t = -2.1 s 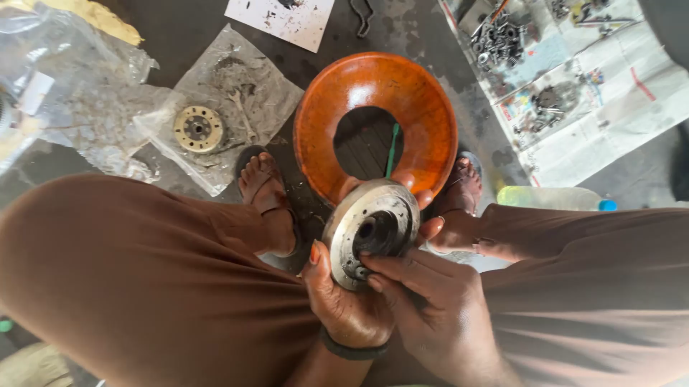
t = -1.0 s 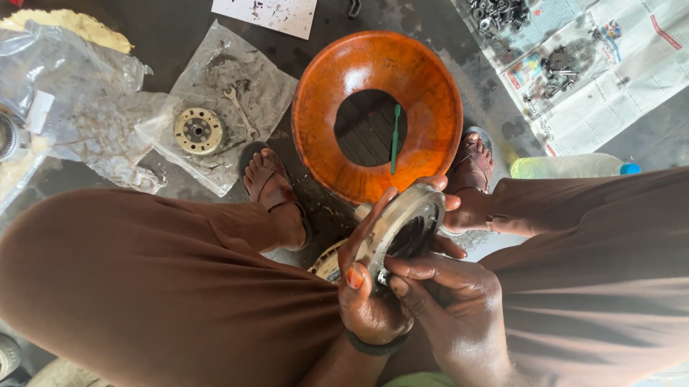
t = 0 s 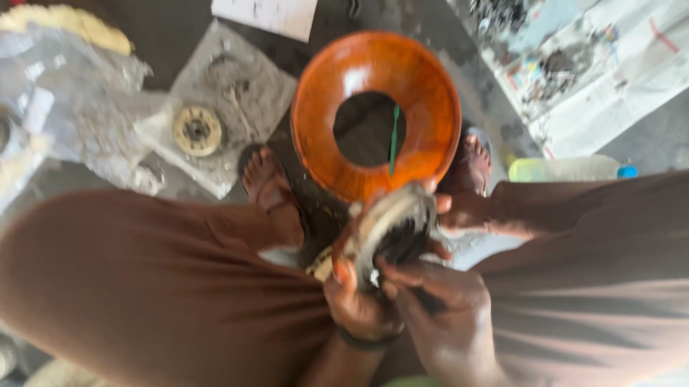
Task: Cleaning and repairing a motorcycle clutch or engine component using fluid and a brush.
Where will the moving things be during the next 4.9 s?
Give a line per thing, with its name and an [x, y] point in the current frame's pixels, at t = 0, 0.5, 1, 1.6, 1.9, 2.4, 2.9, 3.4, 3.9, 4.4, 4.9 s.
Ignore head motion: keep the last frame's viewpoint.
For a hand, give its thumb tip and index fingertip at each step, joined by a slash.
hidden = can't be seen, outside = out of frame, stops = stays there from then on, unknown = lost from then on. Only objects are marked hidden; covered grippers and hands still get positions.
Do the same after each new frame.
round metal clutch rotor: [393, 234] [395, 231] [397, 233] [403, 232] [404, 231] [407, 229] [411, 226] [417, 230] [419, 228] stops
thin metal scraper blade: [375, 277] [381, 272] [382, 268] [384, 264] hidden hidden hidden [389, 268] [397, 271] [394, 268] [392, 266]
left hand: [330, 269]/[390, 190] [334, 259]/[401, 191] [336, 254]/[405, 187] [349, 257]/[401, 187] [346, 254]/[413, 187] [355, 252]/[409, 190] [363, 246]/[417, 191] [369, 248]/[429, 189] [378, 258]/[422, 190] [384, 250]/[420, 191] [393, 247]/[415, 195]
right hand: [394, 286]/[385, 268] [399, 278]/[390, 261] [405, 283]/[393, 263] [399, 268]/[393, 253] [407, 273]/[396, 258] [406, 272]/[400, 260] [408, 273]/[402, 259] [405, 273]/[399, 261] [410, 276]/[407, 262] [407, 271]/[402, 257] [408, 262]/[401, 250]

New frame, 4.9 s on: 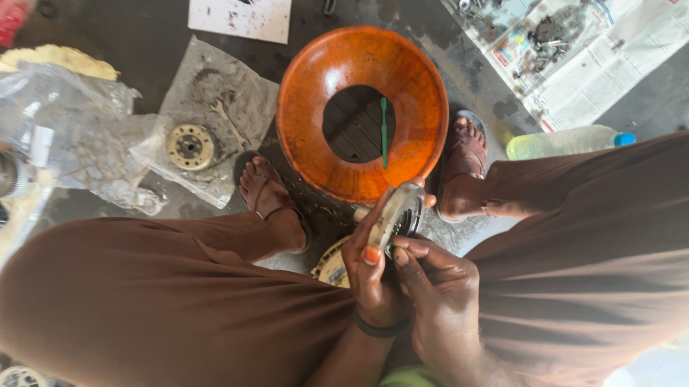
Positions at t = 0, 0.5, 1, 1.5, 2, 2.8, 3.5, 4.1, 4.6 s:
round metal clutch rotor: [397, 224] [391, 231] [393, 231] [400, 229] [383, 228] [388, 228] [350, 234] [354, 226] [360, 219]
thin metal scraper blade: [380, 266] [376, 263] [378, 262] [381, 263] [369, 262] [375, 247] hidden hidden [356, 260]
left hand: [369, 251]/[395, 193] [353, 252]/[387, 195] [347, 250]/[383, 197] [359, 249]/[394, 196] [337, 253]/[369, 191] [346, 255]/[377, 196] [272, 248]/[335, 176] [285, 248]/[329, 176] [280, 246]/[334, 172]
right hand: [396, 259]/[388, 249] [387, 268]/[382, 256] [390, 267]/[386, 256] [394, 268]/[385, 257] [380, 265]/[374, 256] [386, 252]/[378, 247] [446, 149]/[464, 122] [444, 201]/[435, 180] [372, 266]/[359, 248]

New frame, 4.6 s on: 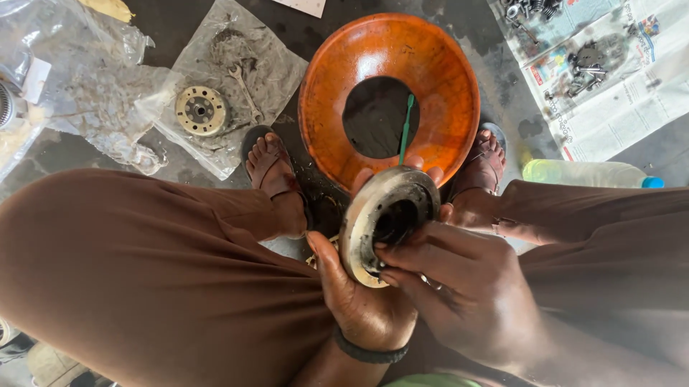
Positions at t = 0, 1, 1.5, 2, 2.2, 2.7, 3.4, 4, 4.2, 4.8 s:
round metal clutch rotor: [389, 225] [391, 228] [440, 247] [392, 225] [380, 243] [390, 238] [367, 252] [370, 262] [373, 261] [385, 245]
thin metal scraper blade: [378, 268] hidden hidden [457, 260] [455, 257] [449, 250] [441, 238] [414, 247] [416, 244] hidden
left hand: [298, 239]/[368, 169] [318, 241]/[380, 174] [334, 212]/[432, 173] [294, 205]/[353, 143] [318, 214]/[371, 167] [305, 206]/[392, 170] [265, 235]/[339, 185] [262, 249]/[341, 195] [263, 250]/[346, 194] [277, 228]/[363, 184]
right hand: [394, 276]/[384, 255] [409, 237]/[414, 216] [474, 226]/[463, 200] [448, 204]/[429, 198] [445, 216]/[420, 198] [484, 206]/[491, 170] [445, 260]/[463, 230] [419, 274]/[425, 269] [427, 267]/[431, 259] [396, 300]/[383, 270]

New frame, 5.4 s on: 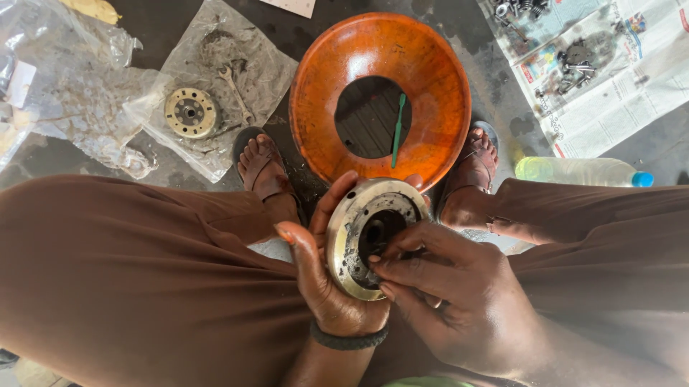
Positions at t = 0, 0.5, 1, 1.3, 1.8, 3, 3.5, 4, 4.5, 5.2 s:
round metal clutch rotor: [378, 239] [381, 240] [381, 238] [384, 236] [380, 234] [388, 229] [388, 227] [401, 233] [390, 248] [392, 250]
left hand: [274, 233]/[346, 180] [294, 231]/[357, 180] [300, 219]/[356, 182] [302, 215]/[365, 180] [314, 216]/[369, 177] [324, 213]/[377, 174] [337, 222]/[368, 181] [352, 219]/[382, 189] [312, 220]/[387, 185] [320, 221]/[378, 188]
right hand: [389, 292]/[377, 266] [391, 276]/[379, 254] [384, 287]/[374, 264] [387, 289]/[378, 264] [385, 282]/[378, 264] [389, 279]/[384, 259] [390, 266]/[387, 248] [392, 266]/[389, 246] [573, 232]/[571, 227] [529, 235]/[528, 225]

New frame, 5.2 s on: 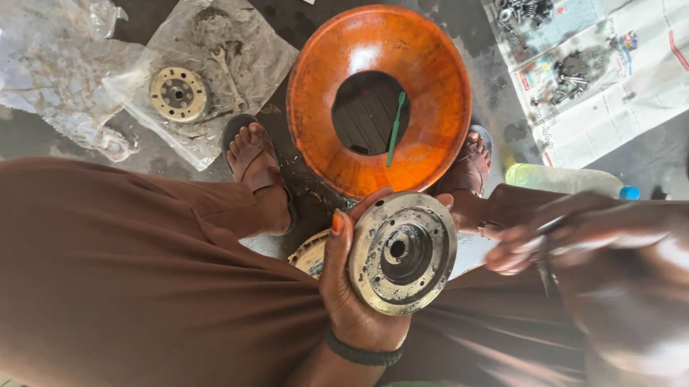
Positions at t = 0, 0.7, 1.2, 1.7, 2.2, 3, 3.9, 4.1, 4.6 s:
thin metal scraper blade: [545, 263] [541, 265] [504, 206] [465, 203] [482, 213] [507, 231] [507, 279] [520, 252] [509, 289]
left hand: [329, 219]/[391, 188] [337, 218]/[402, 189] [347, 213]/[407, 195] [340, 218]/[396, 199] [339, 218]/[399, 198] [342, 216]/[407, 200] [343, 212]/[413, 200] [354, 218]/[422, 200] [348, 213]/[415, 199]
right hand: [550, 246]/[550, 236] [564, 261]/[540, 246] [426, 239]/[445, 210] [408, 244]/[422, 225] [415, 249]/[427, 230] [413, 259]/[431, 246] [411, 274]/[435, 271] [411, 271]/[437, 266] [399, 281]/[441, 280]

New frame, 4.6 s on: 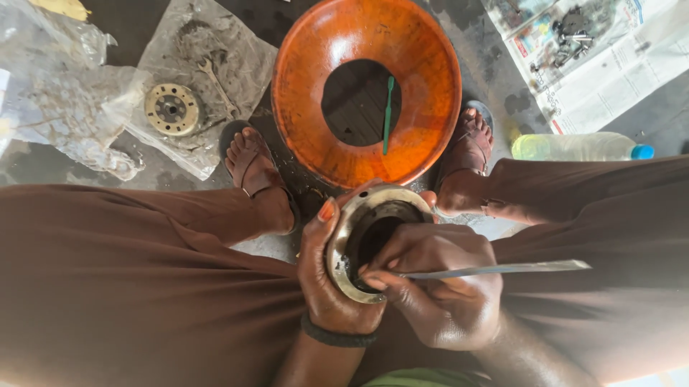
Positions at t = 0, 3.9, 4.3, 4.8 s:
round metal clutch rotor: [379, 243] [390, 237] [423, 264] [414, 261]
thin metal scraper blade: [479, 270] [469, 251] [556, 279] [535, 286]
left hand: [318, 208]/[386, 186] [413, 339]/[415, 271] [392, 248]/[406, 206] [354, 210]/[428, 187]
right hand: [369, 271]/[411, 267] [405, 275]/[412, 271] [414, 280]/[440, 286] [414, 278]/[442, 287]

